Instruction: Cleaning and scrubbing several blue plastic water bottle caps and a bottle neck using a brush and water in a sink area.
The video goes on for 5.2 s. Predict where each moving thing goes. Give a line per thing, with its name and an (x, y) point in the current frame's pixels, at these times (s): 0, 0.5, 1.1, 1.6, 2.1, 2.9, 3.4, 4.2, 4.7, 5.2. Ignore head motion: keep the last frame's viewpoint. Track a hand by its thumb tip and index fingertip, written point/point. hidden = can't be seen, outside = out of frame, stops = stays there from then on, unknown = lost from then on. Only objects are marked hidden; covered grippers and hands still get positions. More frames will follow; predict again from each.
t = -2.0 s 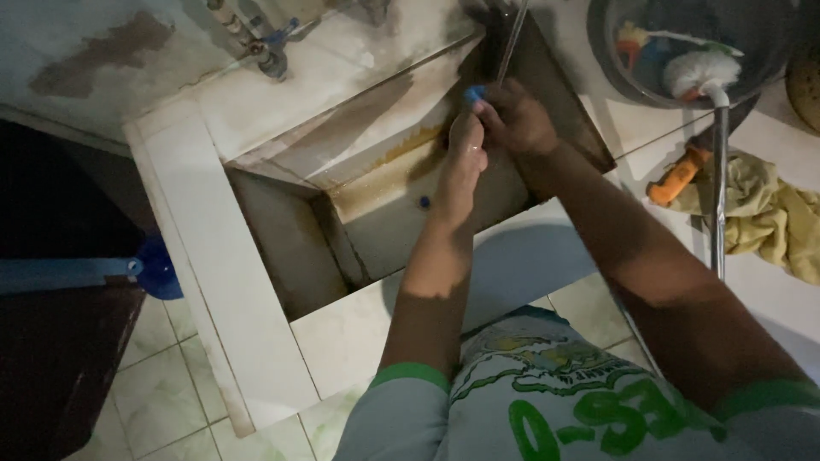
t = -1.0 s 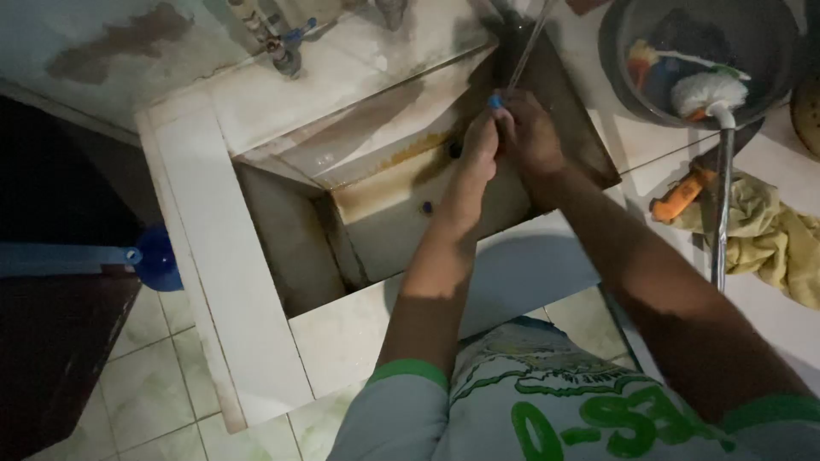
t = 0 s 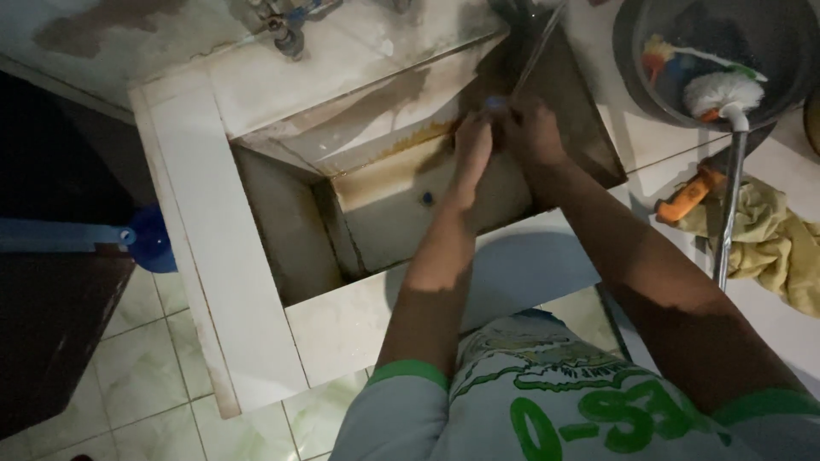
blue bottle cap: (495, 108) (493, 132) (491, 124) (517, 113) (541, 140) hidden hidden hidden hidden hidden
left hand: (492, 115)/(495, 112) (483, 135)/(478, 134) (490, 128)/(477, 121) (502, 128)/(502, 117) (519, 145)/(521, 124) outside unknown
right hand: (504, 111)/(505, 114) (488, 142)/(500, 141) (506, 117)/(498, 122) (497, 129)/(516, 103) (538, 152)/(549, 132) outside unknown

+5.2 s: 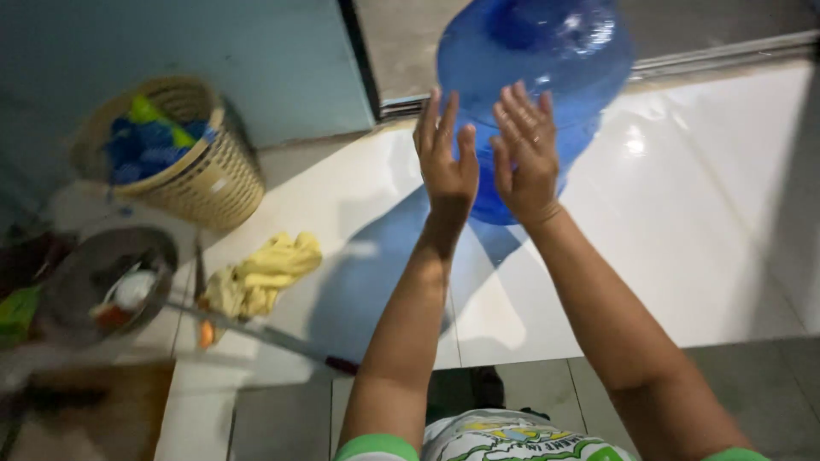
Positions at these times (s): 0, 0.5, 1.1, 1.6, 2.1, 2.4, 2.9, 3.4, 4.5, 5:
blue bottle cap with center hole: hidden hidden hidden hidden hidden (88, 338) outside outside outside outside
orange scrub brush: (111, 316) (111, 316) (111, 316) hidden hidden hidden (20, 342) outside outside outside
left hand: (468, 125)/(453, 93) (306, 238)/(278, 220) (135, 342)/(114, 327) (131, 295)/(143, 295) (124, 292)/(124, 287) (52, 348)/(63, 343) outside outside outside outside
right hand: (501, 131)/(498, 103) (304, 243)/(291, 225) (133, 343)/(118, 337) (122, 272)/(114, 270) (95, 267)/(91, 259) (122, 316)/(134, 306) (90, 402)/(93, 397) outside outside outside

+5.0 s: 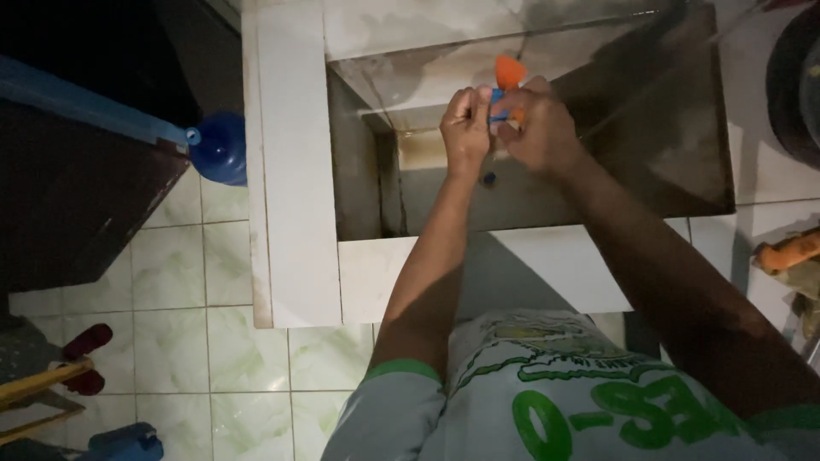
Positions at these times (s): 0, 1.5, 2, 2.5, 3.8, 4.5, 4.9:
blue bottle cap with center hole: (497, 105) (484, 108) (516, 113) (646, 124) (633, 147) (547, 124) (558, 123)
orange scrub brush: (511, 79) (520, 87) (587, 128) outside outside stops
green and white toothbrush: hidden hidden hidden hidden hidden (666, 135) (610, 153)
left hand: (485, 91)/(481, 109) (461, 85)/(477, 92) (498, 85)/(518, 95) (650, 76)/(649, 86) (609, 108)/(636, 126) (507, 103)/(548, 100) (517, 98)/(561, 98)
right hand: (502, 129)/(499, 112) (524, 116)/(522, 90) (587, 146)/(590, 126) outside (809, 105)/outside (684, 141)/(680, 135) (632, 161)/(630, 147)

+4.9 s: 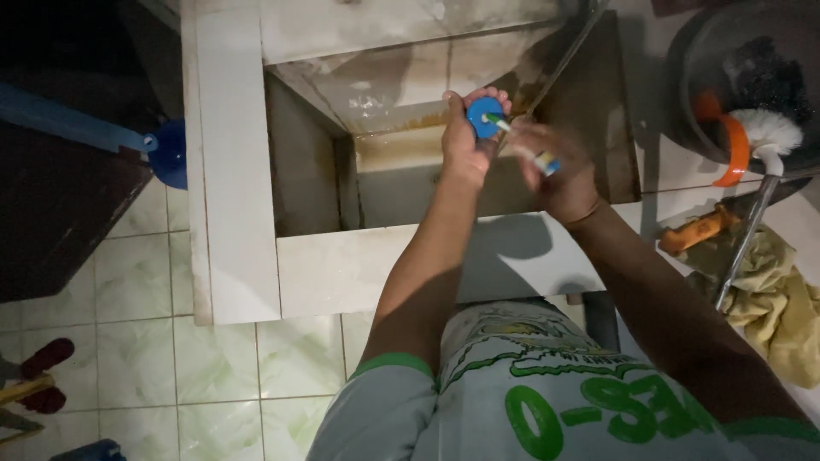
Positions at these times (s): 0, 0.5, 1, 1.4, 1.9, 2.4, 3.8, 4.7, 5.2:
blue bottle cap with center hole: (484, 117) (496, 126) (509, 122) (579, 123) (720, 124) outside (473, 100) (584, 141) (564, 132)
orange scrub brush: (732, 137) (732, 137) (732, 137) (732, 137) (732, 137) (732, 137) (492, 103) (731, 68) (721, 70)
green and white toothbrush: (519, 141) (557, 106) (616, 94) (756, 96) stops
left hand: (445, 94)/(484, 93) (459, 92)/(495, 100) (470, 96)/(515, 98) (545, 92)/(590, 98) (712, 76)/(743, 95) outside (453, 70)/(494, 77) (594, 99)/(602, 122) (555, 85)/(568, 114)
right hand: (527, 145)/(525, 132) (563, 102)/(556, 104) (656, 88)/(644, 103) (642, 131)/(642, 125) outside outside (502, 132)/(501, 121) (749, 88)/(746, 99) (719, 100)/(723, 110)

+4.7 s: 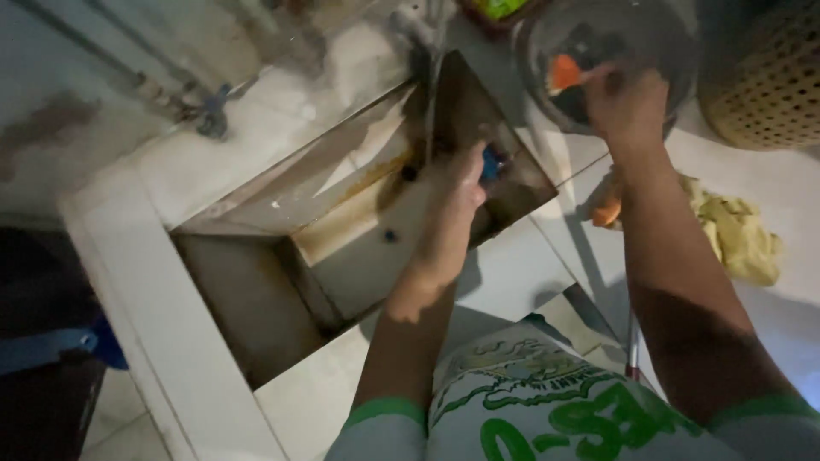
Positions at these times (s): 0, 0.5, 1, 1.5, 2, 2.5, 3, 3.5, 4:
blue bottle cap with center hole: (489, 163) (469, 161) (406, 175) (402, 206) (395, 200) (386, 191) (383, 187) (380, 186) (428, 169)
orange scrub brush: (566, 74) (563, 73) (436, 195) (439, 220) (405, 210) (421, 213) (413, 194) (401, 208) (566, 85)
left hand: (478, 127)/(495, 141) (442, 128)/(465, 145) (390, 192)/(393, 177) (370, 198)/(391, 190) (361, 178)/(399, 174) (358, 163)/(380, 181) (368, 164)/(388, 162) (372, 161)/(399, 144) (397, 142)/(435, 148)
right hand: (591, 75)/(594, 82) (575, 88)/(584, 93) (479, 181)/(470, 172) (468, 221)/(460, 206) (449, 219)/(442, 202) (454, 212)/(452, 200) (454, 190)/(451, 183) (458, 195)/(437, 192) (578, 88)/(597, 95)

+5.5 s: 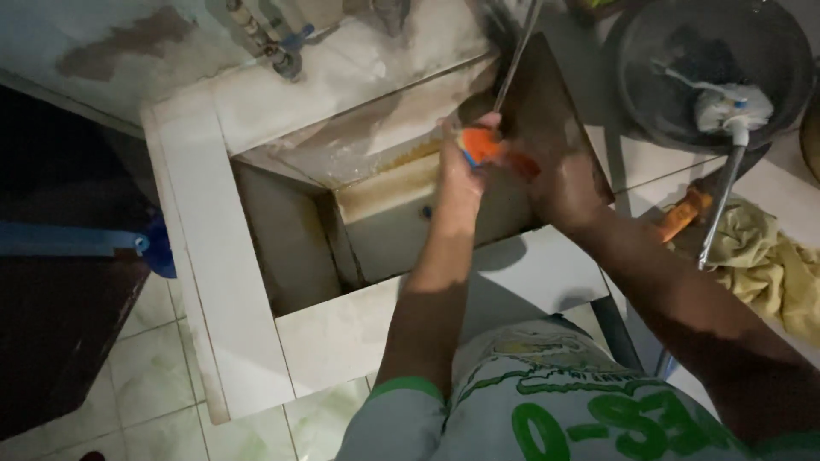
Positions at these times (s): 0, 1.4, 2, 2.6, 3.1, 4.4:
blue bottle cap with center hole: (466, 152) (523, 153) (492, 159) (467, 139) hidden (468, 141)
orange scrub brush: (487, 147) (659, 91) (520, 151) (503, 165) (500, 157) (481, 163)
left hand: (443, 120)/(490, 115) (507, 111)/(520, 135) (472, 127)/(496, 129) (446, 113)/(472, 123) (460, 118)/(487, 124) (443, 110)/(490, 107)
right hand: (506, 151)/(519, 140) (676, 116)/(677, 115) (537, 178)/(543, 165) (524, 186)/(529, 175) (518, 179)/(526, 164) (501, 167)/(509, 153)

